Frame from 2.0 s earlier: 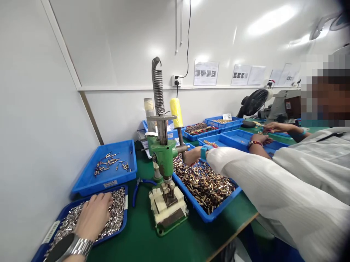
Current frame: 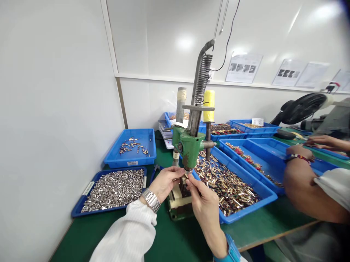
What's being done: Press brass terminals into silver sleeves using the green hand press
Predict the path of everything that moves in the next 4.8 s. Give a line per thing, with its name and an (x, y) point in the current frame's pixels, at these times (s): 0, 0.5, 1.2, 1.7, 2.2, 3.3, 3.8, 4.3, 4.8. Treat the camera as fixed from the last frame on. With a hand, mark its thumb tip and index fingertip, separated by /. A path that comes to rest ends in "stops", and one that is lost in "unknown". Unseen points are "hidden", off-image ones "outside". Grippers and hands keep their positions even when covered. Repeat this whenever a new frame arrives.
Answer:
press lever with yellow handle: (209, 107) (209, 107) (209, 107) (225, 107) (209, 108) stops
brass terminal: hidden hidden hidden hidden hidden hidden (204, 166) (204, 175) (186, 173)
left hand: (187, 171)/(183, 173) (189, 171)/(188, 171) (188, 175)/(190, 177) (187, 176)/(188, 177) (175, 157)/(176, 158) (137, 167)/(135, 170) (177, 166)/(179, 166) (171, 167)/(174, 167) (181, 170)/(182, 169)
right hand: (190, 185)/(185, 177) (190, 194)/(185, 178) (211, 70)/(212, 80) (244, 73)/(220, 95) (208, 122)/(207, 135) unknown

